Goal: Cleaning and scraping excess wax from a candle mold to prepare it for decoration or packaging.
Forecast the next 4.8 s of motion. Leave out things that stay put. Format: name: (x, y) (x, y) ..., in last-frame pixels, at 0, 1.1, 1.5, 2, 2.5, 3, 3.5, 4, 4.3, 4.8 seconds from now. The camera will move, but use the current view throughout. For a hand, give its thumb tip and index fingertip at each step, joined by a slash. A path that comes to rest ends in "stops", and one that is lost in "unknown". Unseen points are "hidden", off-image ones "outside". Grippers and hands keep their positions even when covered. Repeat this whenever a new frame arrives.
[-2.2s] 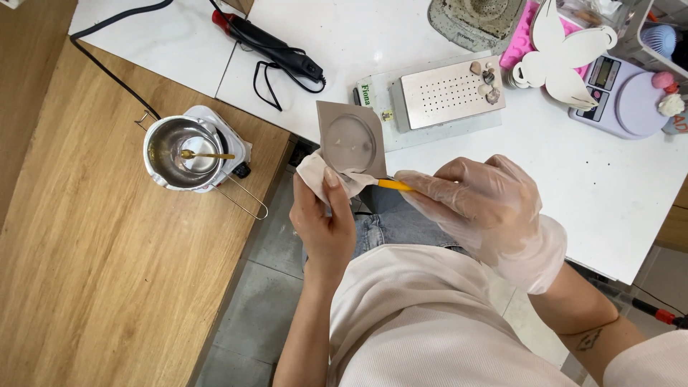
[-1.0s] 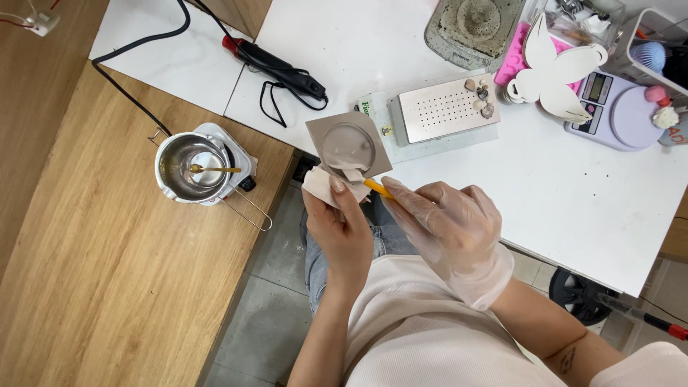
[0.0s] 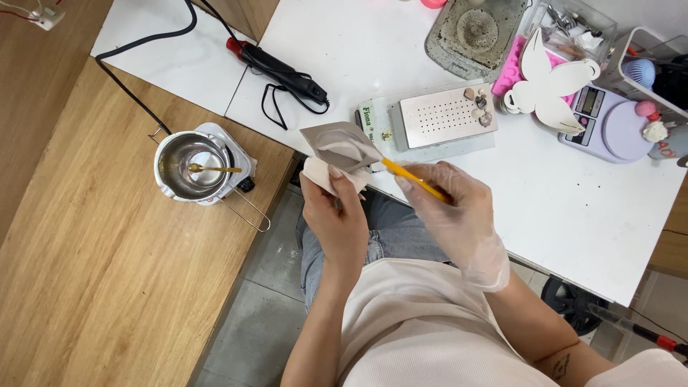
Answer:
square grey metal mold with round recess: (341, 146) (357, 145) (356, 146) (355, 144) (362, 145) (367, 147) (370, 138) (363, 137) (363, 143) (383, 163)
yellow-handled scraper knife: (404, 174) (373, 119) (382, 114) (377, 123) (389, 107) (375, 116) (413, 84) (391, 96) (366, 106) (366, 122)
white paper tissue: (325, 175) (342, 169) (340, 170) (341, 170) (343, 171) (353, 172) (347, 168) (349, 171) (350, 176) (318, 168)
round white wax piece: (342, 147) (359, 143) (357, 143) (357, 140) (368, 133) (369, 134) (386, 129) (378, 123) (382, 126) (393, 131)
left hand: (337, 170)/(338, 169) (355, 166)/(350, 176) (353, 167)/(348, 176) (353, 169)/(348, 176) (355, 170)/(348, 179) (366, 177)/(357, 182) (360, 166)/(354, 173) (360, 171)/(354, 175) (361, 176)/(358, 179) (292, 164)/(316, 160)
right hand: (402, 184)/(403, 164) (367, 139)/(368, 135) (375, 137)/(372, 123) (370, 145)/(375, 142) (382, 134)/(387, 128) (367, 137)/(373, 119) (394, 110)/(392, 113) (398, 113)/(388, 121) (377, 141)/(373, 146) (393, 156)/(386, 146)

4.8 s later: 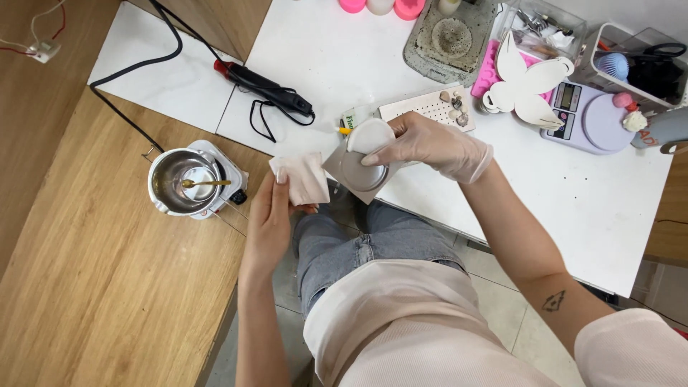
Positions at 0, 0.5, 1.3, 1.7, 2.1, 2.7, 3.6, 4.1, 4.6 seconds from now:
square grey metal mold with round recess: (363, 169) (377, 169) (370, 169) (358, 174) (345, 173) (314, 177) (238, 191) (218, 200) (208, 202)
yellow-handled scraper knife: (345, 131) (354, 132) (343, 136) (356, 110) (331, 147) (293, 168) (213, 153) (200, 146) (195, 139)
white paper tissue: (302, 177) (324, 181) (335, 187) (337, 196) (324, 198) (303, 205) (240, 223) (225, 228) (216, 232)
round white wax piece: (371, 138) (381, 136) (369, 136) (354, 144) (336, 145) (301, 158) (226, 175) (205, 178) (201, 174)
left hand: (277, 174)/(301, 170) (299, 173)/(325, 170) (318, 176)/(335, 180) (332, 181)/(327, 196) (318, 181)/(311, 197) (291, 189)/(294, 206) (221, 213)/(237, 210) (201, 223)/(218, 219) (195, 230)/(210, 228)
right hand: (371, 161)/(367, 153) (382, 163)/(382, 149) (371, 165)/(370, 144) (355, 155)/(344, 114) (345, 167)/(326, 138) (312, 174)/(301, 153) (225, 171)/(227, 151) (209, 169)/(211, 155) (203, 163)/(207, 152)

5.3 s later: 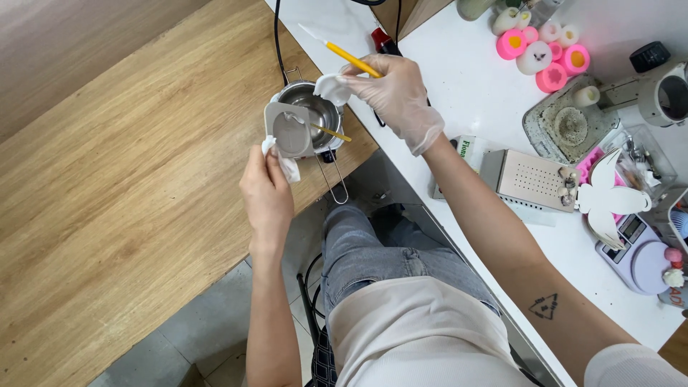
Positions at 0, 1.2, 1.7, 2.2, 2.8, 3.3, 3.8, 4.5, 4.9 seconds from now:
square grey metal mold with round recess: (289, 131) (289, 131) (328, 136) (323, 136) (332, 140) (305, 131) (295, 124) stops
yellow-handled scraper knife: (346, 56) (337, 84) (334, 121) (351, 109) (355, 145) (338, 134) (326, 122) (332, 127) (336, 121)
white paper tissue: (283, 161) (283, 163) (319, 166) (317, 162) (328, 162) (301, 150) (284, 142) (295, 142) (292, 144)
left hand: (274, 151)/(275, 162) (271, 153)/(274, 165) (308, 152)/(312, 152) (306, 149)/(306, 145) (320, 148)/(311, 125) (289, 134)/(298, 131) (271, 130)/(282, 125) (282, 129)/(291, 134) (279, 131)/(287, 137)
right hand: (342, 82)/(347, 76) (338, 102)/(341, 95) (343, 136)/(340, 114) (360, 131)/(361, 120) (365, 153)/(372, 150) (347, 143)/(349, 135) (335, 133)/(336, 120) (343, 136)/(342, 127) (344, 133)/(343, 120)

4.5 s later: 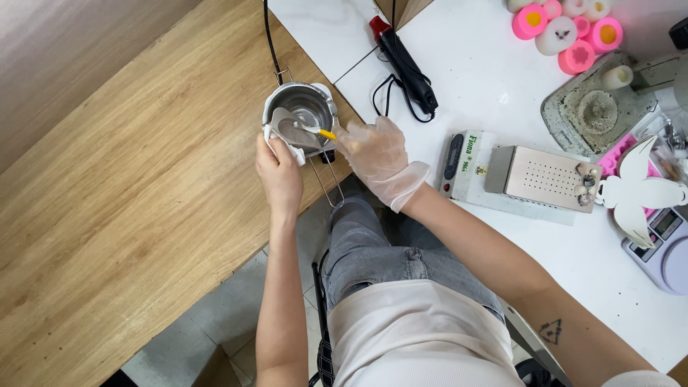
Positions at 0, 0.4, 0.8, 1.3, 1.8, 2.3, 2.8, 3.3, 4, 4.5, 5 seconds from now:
square grey metal mold with round recess: (295, 130) (291, 132) (299, 130) (304, 132) (301, 133) (300, 129) (313, 131) (492, 172) (522, 187) (516, 183) (516, 183)
yellow-handled scraper knife: (326, 133) (329, 127) (332, 134) (331, 140) (336, 143) (341, 131) (389, 122) (567, 202) (562, 195) (667, 231) (610, 154)
white paper tissue: (288, 148) (285, 151) (290, 154) (297, 152) (297, 150) (297, 148) (294, 160) (482, 192) (499, 193) (443, 212) (432, 218)
left hand: (273, 136)/(284, 139) (270, 138)/(279, 142) (275, 138)/(284, 134) (283, 138)/(294, 139) (281, 139)/(284, 130) (282, 136)/(282, 124) (282, 145)/(294, 131) (480, 173)/(485, 157) (497, 199)/(490, 191) (436, 207)/(442, 202) (436, 204)/(446, 206)
right hand: (337, 142)/(337, 133) (338, 140)/(337, 126) (343, 147)/(342, 133) (340, 155)/(338, 136) (342, 152)/(345, 141) (347, 145)/(350, 130) (401, 138)/(391, 137) (561, 221)/(553, 210) (566, 219)/(563, 208) (654, 235)/(664, 232) (608, 164)/(610, 158)

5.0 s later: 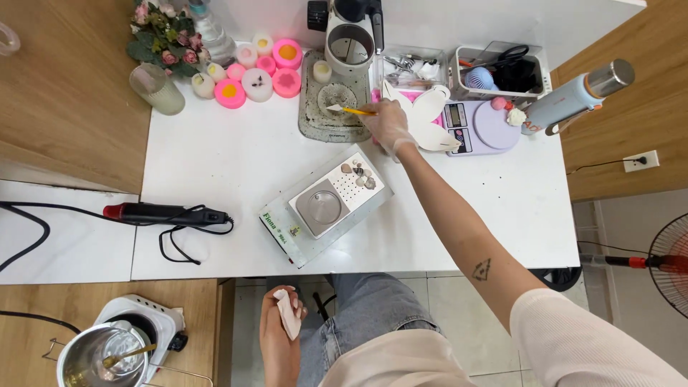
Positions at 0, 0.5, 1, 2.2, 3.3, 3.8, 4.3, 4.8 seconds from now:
yellow-handled scraper knife: (355, 111) (332, 110) (336, 118) stops
white paper tissue: (288, 313) (283, 307) (279, 307) (284, 347) (309, 297) (307, 294) (310, 297) (309, 306)
small grey seashell: (361, 182) (361, 182) (361, 182) (364, 202) (311, 231) (310, 222) (306, 224) (318, 234)
left hand: (279, 299)/(290, 289) (277, 293)/(280, 283) (285, 294)/(286, 290) (291, 329)/(292, 327) (314, 289)/(291, 263) (315, 288)/(289, 259) (317, 290)/(290, 263) (315, 297)/(294, 270)
right hand: (362, 117)/(362, 109) (347, 111)/(347, 99) (385, 178)/(382, 170) (363, 211)/(373, 204) (326, 235)/(315, 225) (317, 265)/(304, 234) (315, 263)/(302, 233) (322, 246)/(307, 231)

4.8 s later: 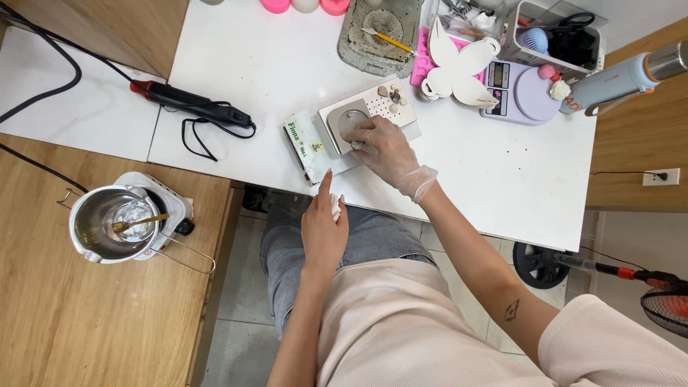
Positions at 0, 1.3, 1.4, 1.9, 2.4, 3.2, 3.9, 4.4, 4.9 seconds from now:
white paper tissue: (335, 206) (336, 210) (335, 207) (339, 184) (342, 165) (348, 170) (349, 174) (350, 167) (352, 166)
small grey seashell: (356, 143) (355, 139) (355, 139) (353, 138) (352, 137) (353, 137) (351, 136) (394, 97) (395, 107)
left hand: (342, 200)/(328, 169) (343, 203)/(327, 180) (343, 201)/(328, 177) (345, 175)/(337, 148) (349, 157)/(345, 135) (347, 166)/(348, 140) (347, 174)/(347, 142) (348, 165)/(347, 132) (349, 166)/(354, 129)
right hand: (358, 155)/(347, 135) (360, 137)/(353, 124) (362, 137)/(355, 125) (359, 137)/(353, 127) (358, 136)/(353, 125) (358, 137)/(353, 126) (358, 132)/(353, 123) (390, 106)/(388, 90) (407, 108)/(409, 91)

